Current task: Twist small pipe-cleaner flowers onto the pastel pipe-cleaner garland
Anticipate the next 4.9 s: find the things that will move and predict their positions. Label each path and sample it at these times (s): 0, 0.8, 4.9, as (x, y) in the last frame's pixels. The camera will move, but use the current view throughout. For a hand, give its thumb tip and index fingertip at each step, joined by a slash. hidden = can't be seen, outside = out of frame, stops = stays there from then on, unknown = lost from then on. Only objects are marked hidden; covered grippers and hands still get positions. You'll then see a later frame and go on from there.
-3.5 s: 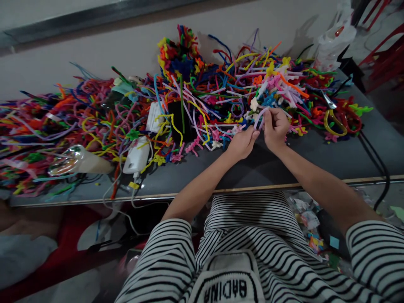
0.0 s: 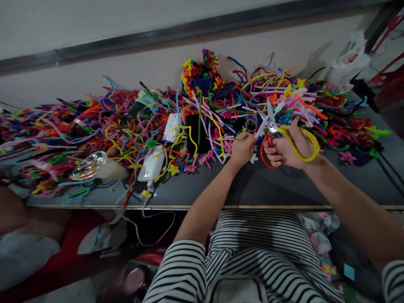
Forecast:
lilac pipe cleaner: (261, 128) (256, 125) (252, 145)
red and yellow scissors: (282, 137) (324, 141) (349, 140)
left hand: (255, 138)/(254, 143) (249, 135)/(244, 142) unknown
right hand: (293, 116)/(270, 146) (321, 125)/(308, 148) (259, 163)/(254, 156)

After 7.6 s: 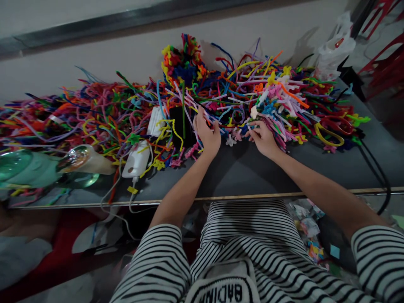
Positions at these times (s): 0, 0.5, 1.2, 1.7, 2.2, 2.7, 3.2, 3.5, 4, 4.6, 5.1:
lilac pipe cleaner: (252, 127) (245, 133) (255, 123) (246, 133) (248, 133) (249, 131) (248, 133) (247, 132) (242, 138) (247, 139) (247, 139)
white pipe-cleaner flower: (230, 141) (229, 139) (252, 138) (244, 137) (240, 139) (242, 139) (242, 139) (239, 141) (239, 141) (246, 143) (245, 142)
left hand: (221, 119)/(216, 107) (231, 138)/(231, 139) (239, 133)/(243, 132) (243, 133)/(243, 130) (244, 131)/(246, 130) (245, 133)/(246, 130) (241, 132)/(244, 133) (239, 132)/(242, 134) (238, 139)/(241, 141) (242, 143)/(244, 145) (244, 141)/(242, 146)
right hand: (249, 130)/(250, 127) (247, 135)/(243, 135) (256, 126)/(250, 128) (246, 134)/(244, 136) (246, 135)/(244, 134) (248, 132)/(246, 132) (247, 134)/(245, 134) (250, 132)/(248, 132) (244, 142)/(243, 142) (251, 137)/(249, 137) (250, 141)/(249, 141)

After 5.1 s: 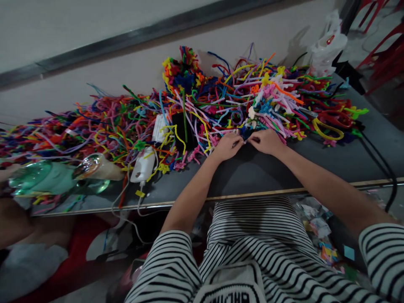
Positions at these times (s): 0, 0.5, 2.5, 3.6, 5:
lilac pipe cleaner: (247, 140) (245, 142) (242, 134) (246, 138) (262, 96)
white pipe-cleaner flower: (244, 141) (242, 142) hidden hidden (249, 83)
left hand: (244, 142)/(243, 146) (243, 141)/(243, 144) (240, 136)/(242, 135) (243, 138)/(244, 138) (235, 135)/(232, 122)
right hand: (250, 141)/(249, 142) (250, 145)/(249, 147) (298, 225)/(287, 197) (246, 139)/(250, 143) (272, 105)/(270, 107)

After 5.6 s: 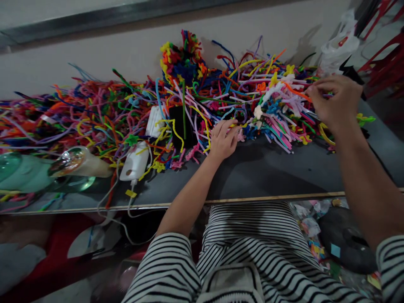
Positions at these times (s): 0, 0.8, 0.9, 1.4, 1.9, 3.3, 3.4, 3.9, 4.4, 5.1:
left hand: (234, 134)/(240, 127) (244, 140)/(245, 138) (244, 141)/(246, 138) (251, 140)/(248, 133) (253, 144)/(252, 139) unknown
right hand: (308, 88)/(308, 89) (247, 146)/(245, 153) (252, 133)/(248, 143) (276, 112)/(256, 124) (282, 112)/(253, 119) (249, 137)/(246, 148) (249, 137)/(246, 147) (249, 137)/(246, 148) (250, 132)/(253, 145) (248, 133)/(246, 144)

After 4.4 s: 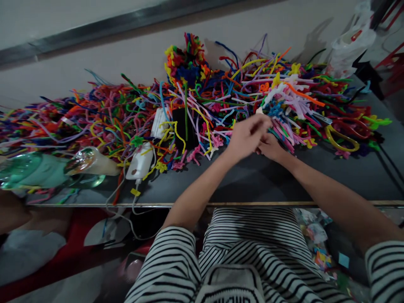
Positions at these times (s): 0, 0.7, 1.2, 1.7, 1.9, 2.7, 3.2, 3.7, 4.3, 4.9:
light pink pipe-cleaner flower: (242, 147) (242, 148) (242, 148) (242, 148) (242, 148) (250, 144) (244, 141) (245, 140) (245, 142) (246, 139)
short lilac pipe-cleaner piece: hidden hidden (229, 129) (255, 134) (261, 129) (251, 137) (249, 132) (250, 136) stops
left hand: (269, 121)/(271, 126) (225, 123)/(232, 126) (225, 128)/(227, 129) (250, 141)/(246, 145) (250, 139)/(244, 136) (248, 142)/(249, 144) (244, 137)/(243, 140) (246, 136)/(246, 135) stops
right hand: (250, 136)/(253, 148) (248, 137)/(247, 147) (249, 137)/(247, 147) (252, 137)/(249, 135) (258, 131)/(252, 132) (250, 138)/(247, 138) (252, 136)/(249, 134) (249, 138)/(248, 137) stops

